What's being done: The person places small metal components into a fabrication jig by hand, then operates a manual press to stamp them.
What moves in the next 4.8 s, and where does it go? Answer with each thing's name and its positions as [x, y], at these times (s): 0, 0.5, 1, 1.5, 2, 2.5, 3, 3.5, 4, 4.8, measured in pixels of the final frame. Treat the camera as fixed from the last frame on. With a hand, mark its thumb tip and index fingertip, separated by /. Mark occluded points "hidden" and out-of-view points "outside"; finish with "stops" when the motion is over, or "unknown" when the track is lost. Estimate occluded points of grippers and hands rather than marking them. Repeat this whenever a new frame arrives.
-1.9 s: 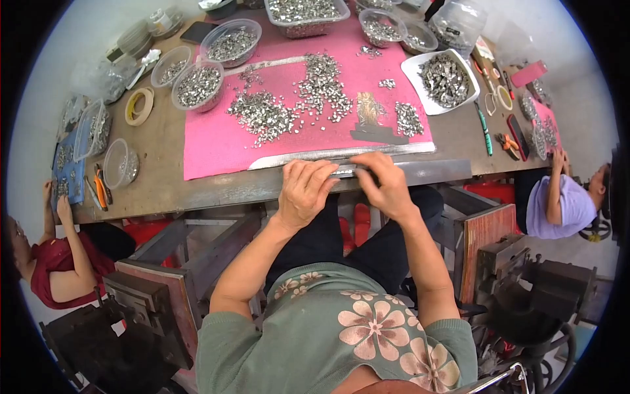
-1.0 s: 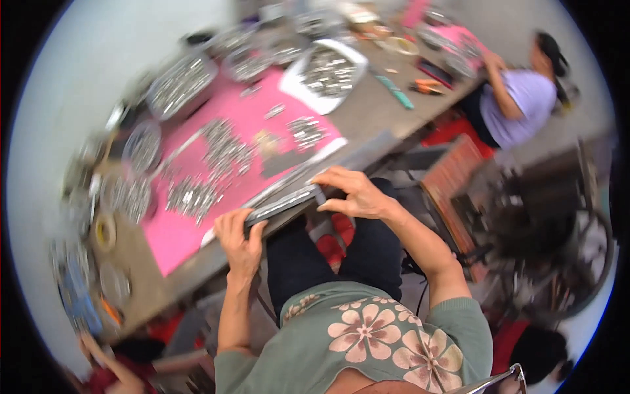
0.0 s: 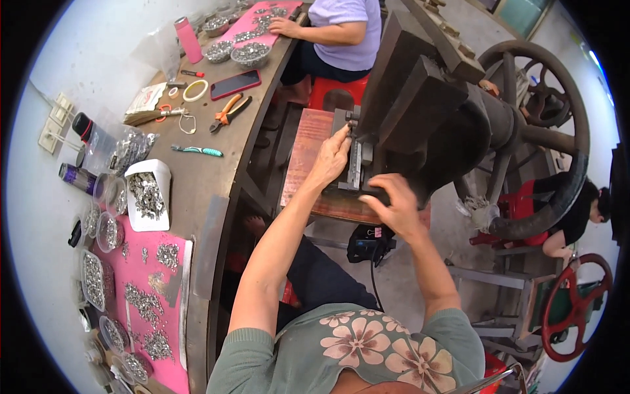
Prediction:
dark slotted metal jig: [354, 164] [354, 166] [355, 155] [353, 152] [357, 151] [357, 160] [340, 175] [180, 327] [160, 344] [171, 347]
narrow silver metal bar: [356, 164] [355, 163] hidden hidden hidden [360, 160] [344, 170] [198, 301] [192, 333] [186, 370]
large black press handwheel: [527, 138] [526, 134] [524, 140] [519, 135] [523, 135] [522, 140] [526, 124] hidden hidden hidden
left hand: [347, 140]/[351, 126] [366, 199]/[343, 149] [372, 187]/[357, 141] [371, 186]/[356, 139] [372, 180]/[358, 138] [358, 143]/[367, 118] [339, 175]/[336, 161] [212, 305]/[198, 301] [197, 327]/[184, 323] [203, 372]/[201, 363]
right hand: [361, 199]/[374, 186] [520, 203]/[525, 209] [573, 111]/[571, 118] [561, 130]/[566, 124] [554, 174]/[570, 166] [576, 96]/[579, 84] [425, 195]/[423, 180] [221, 271]/[200, 267] [206, 308]/[181, 296] [203, 307]/[185, 293]

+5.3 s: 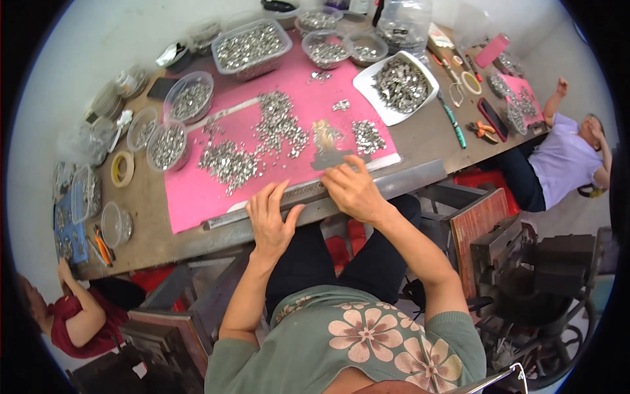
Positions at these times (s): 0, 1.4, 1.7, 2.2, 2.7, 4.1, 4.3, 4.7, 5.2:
dark slotted metal jig: [303, 193] [307, 186] [316, 190] stops
left hand: [301, 206]/[285, 180] [304, 205]/[290, 184] [334, 177]/[333, 169] [349, 151]/[353, 149] [313, 167]/[311, 164] [316, 190]/[315, 184] [325, 181]/[325, 175] [355, 150]/[355, 146] [344, 150]/[342, 147]
right hand: [330, 183]/[326, 175] [347, 108]/[353, 107] [360, 113]/[361, 112] [357, 177]/[358, 174] [330, 184]/[333, 180] [368, 155]/[369, 152] stops

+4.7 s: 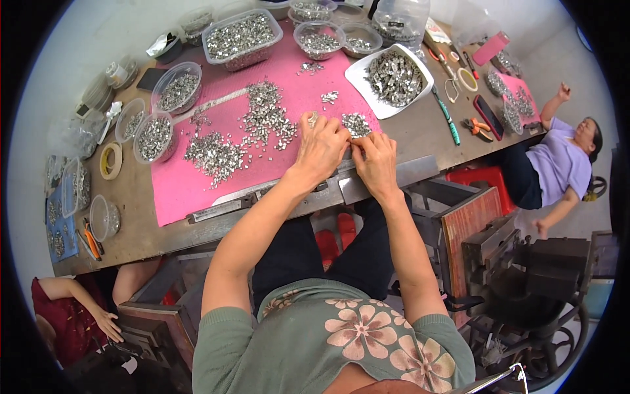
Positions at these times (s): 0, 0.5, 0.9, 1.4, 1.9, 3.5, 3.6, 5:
dark slotted metal jig: [311, 183] [311, 183] [311, 183] [311, 183] [301, 185] [239, 210] stops
left hand: [345, 143]/[345, 139] [333, 143]/[331, 140] [318, 156]/[320, 152] [312, 155]/[310, 151] [297, 182]/[295, 177] [245, 182]/[237, 161] [246, 181]/[235, 161] [260, 189]/[257, 188]
right hand: [353, 146]/[355, 140] [355, 146]/[355, 143] [328, 174]/[328, 170] [313, 179]/[311, 174] [320, 175]/[319, 166] [311, 167]/[307, 164] [304, 165]/[301, 162] [283, 189]/[281, 184]

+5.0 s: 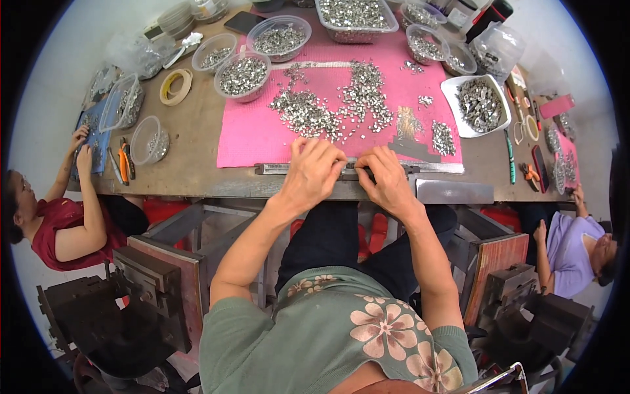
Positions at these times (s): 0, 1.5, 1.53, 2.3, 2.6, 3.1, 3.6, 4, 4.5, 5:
left hand: [341, 162]/[339, 160] [324, 145]/[322, 143] [324, 145]/[322, 143] [355, 169]/[355, 165] [356, 169]/[356, 165] [314, 146]/[312, 143] [322, 140]/[320, 138] [323, 143]/[325, 139] [362, 169]/[363, 165] [319, 146]/[318, 142]
right hand: [361, 169]/[362, 165] [363, 165]/[364, 161] [363, 162]/[363, 158] [369, 145]/[371, 142] [371, 145]/[371, 142] [372, 170]/[373, 166] [347, 137]/[349, 135] [356, 136]/[358, 133] [377, 146]/[378, 143] [345, 137]/[346, 133]

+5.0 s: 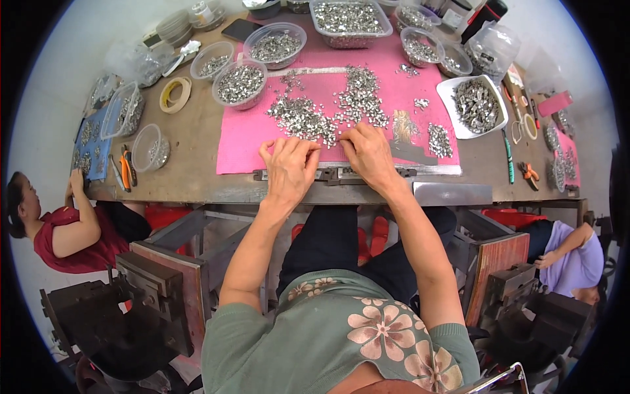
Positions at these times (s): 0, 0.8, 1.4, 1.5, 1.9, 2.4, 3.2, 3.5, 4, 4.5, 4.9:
dark slotted metal jig: [354, 176] [354, 176] [354, 176] [354, 176] [354, 176] [354, 176] [375, 174] [371, 182] [370, 177] [361, 175] [361, 175]
left hand: [317, 151]/[315, 147] [326, 148]/[325, 145] [322, 148]/[322, 146] [324, 148]/[324, 146] [325, 146]/[325, 144] [367, 173]/[366, 169] [337, 183]/[325, 163] [333, 190]/[322, 180] [333, 179]/[324, 167] [344, 140]/[341, 135] [342, 155]/[340, 150]
right hand: [342, 142]/[343, 138] [375, 173]/[377, 170] [339, 144]/[339, 140] [338, 143]/[340, 141] [383, 160]/[384, 158] [382, 174]/[385, 170] [395, 183]/[404, 169] [393, 190]/[404, 179] [396, 184]/[405, 169] [357, 143]/[359, 137] [360, 155]/[363, 153]

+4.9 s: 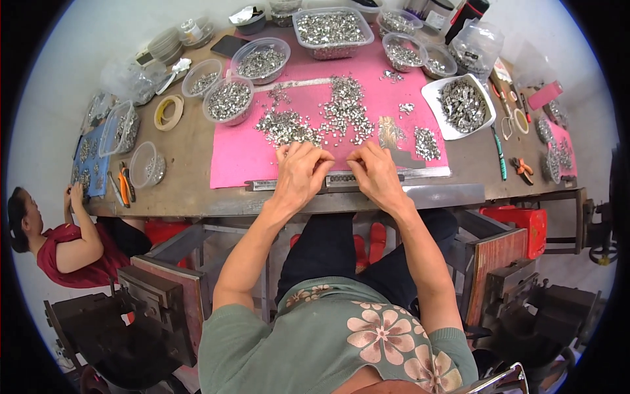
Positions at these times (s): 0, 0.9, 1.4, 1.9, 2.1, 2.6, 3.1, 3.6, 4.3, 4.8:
left hand: [330, 164]/[328, 160] [338, 177]/[332, 167] [326, 141]/[323, 137] [325, 146]/[322, 141] [325, 146]/[322, 143] [337, 180]/[336, 175] [343, 174]/[338, 166] [347, 173]/[339, 162] [337, 171]/[346, 156] [342, 155]/[340, 150]
right hand: [349, 163]/[351, 161] [344, 147]/[343, 142] [338, 145]/[340, 141] [350, 177]/[349, 174] [349, 178]/[348, 176] [342, 139]/[342, 136] [355, 175]/[356, 172] [362, 170]/[360, 165] [377, 169]/[370, 158] [362, 156]/[365, 154]

